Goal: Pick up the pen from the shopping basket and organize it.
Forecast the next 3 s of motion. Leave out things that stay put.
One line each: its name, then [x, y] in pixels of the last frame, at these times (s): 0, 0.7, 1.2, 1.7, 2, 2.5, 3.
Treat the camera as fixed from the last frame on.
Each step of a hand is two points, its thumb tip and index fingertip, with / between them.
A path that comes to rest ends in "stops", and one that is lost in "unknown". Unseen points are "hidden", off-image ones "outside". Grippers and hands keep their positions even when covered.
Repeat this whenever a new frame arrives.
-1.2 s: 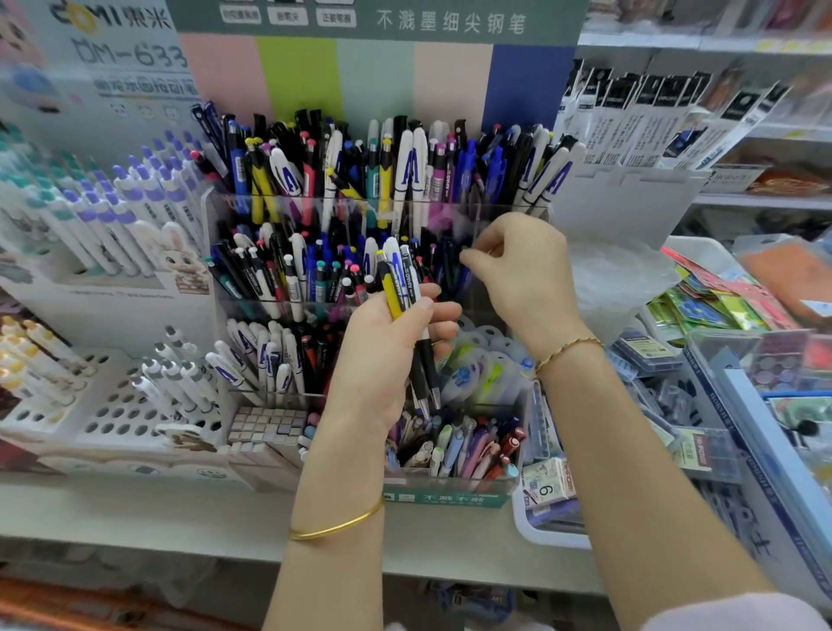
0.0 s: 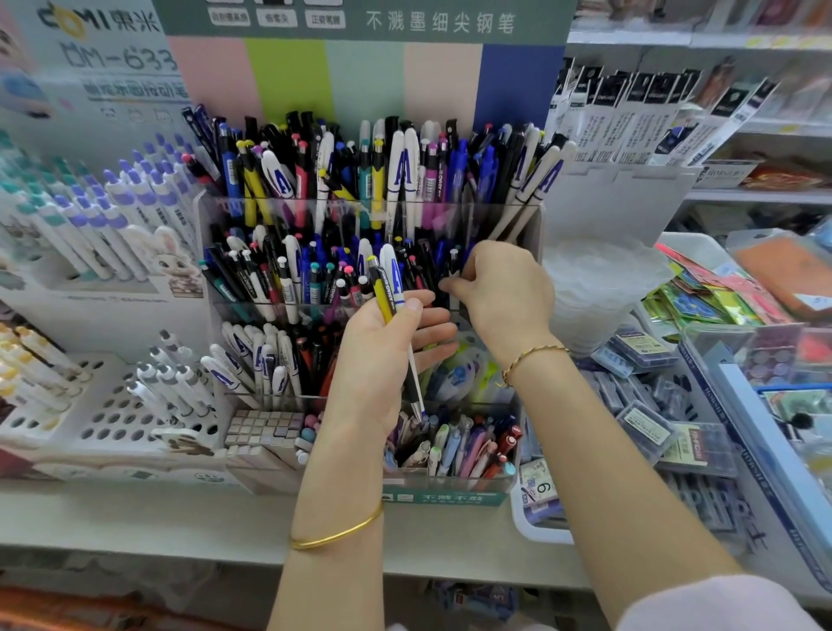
white pen with blue clip: [399, 306] [476, 216] [451, 283] [450, 285] [449, 286] [448, 289] hidden
yellow and black click pen: [386, 312] [380, 306] [380, 299] [413, 294] [410, 295] [446, 236] [438, 288]
left hand: [413, 298]/[433, 291] [404, 290]/[423, 286] [404, 285]/[425, 287] [439, 287]/[450, 295] [435, 286]/[446, 300] [412, 309]/[420, 312] [412, 303]/[418, 305]
right hand: [444, 269]/[470, 278] [496, 167]/[496, 181] [446, 249]/[467, 255] [414, 236]/[417, 257] [400, 258]/[404, 263] [458, 195]/[450, 189] [449, 250]/[443, 246]

